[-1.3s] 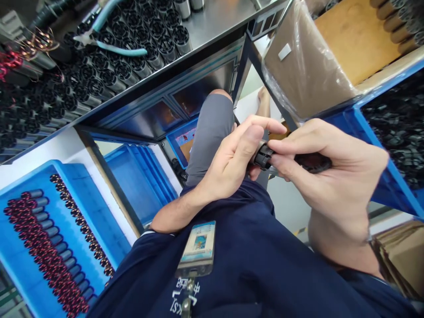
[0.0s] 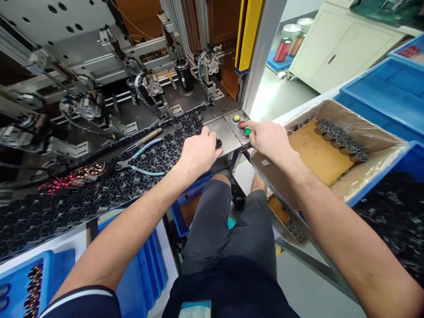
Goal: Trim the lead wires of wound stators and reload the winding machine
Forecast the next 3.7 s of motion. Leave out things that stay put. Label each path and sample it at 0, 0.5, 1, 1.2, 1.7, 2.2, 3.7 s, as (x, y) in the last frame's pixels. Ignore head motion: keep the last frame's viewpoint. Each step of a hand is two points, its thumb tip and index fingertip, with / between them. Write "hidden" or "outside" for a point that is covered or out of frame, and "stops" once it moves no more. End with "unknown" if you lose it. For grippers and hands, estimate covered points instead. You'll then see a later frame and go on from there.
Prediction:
silver cylindrical stator core: hidden hidden (227, 246) (238, 258) (246, 289) outside (247, 245)
black plastic insulator cap: (273, 172) (263, 171) (255, 256) (248, 267) (253, 296) outside (247, 253)
left hand: (220, 149)/(214, 140) (220, 203)/(211, 185) (227, 224)/(235, 244) (231, 234)/(251, 240) (246, 279)/(267, 271) outside/(278, 297) (245, 238)/(255, 231)
right hand: (251, 132)/(243, 127) (248, 178)/(237, 158) (250, 258)/(247, 251) (246, 263)/(247, 258) (252, 287)/(248, 283) outside (420, 231)/outside

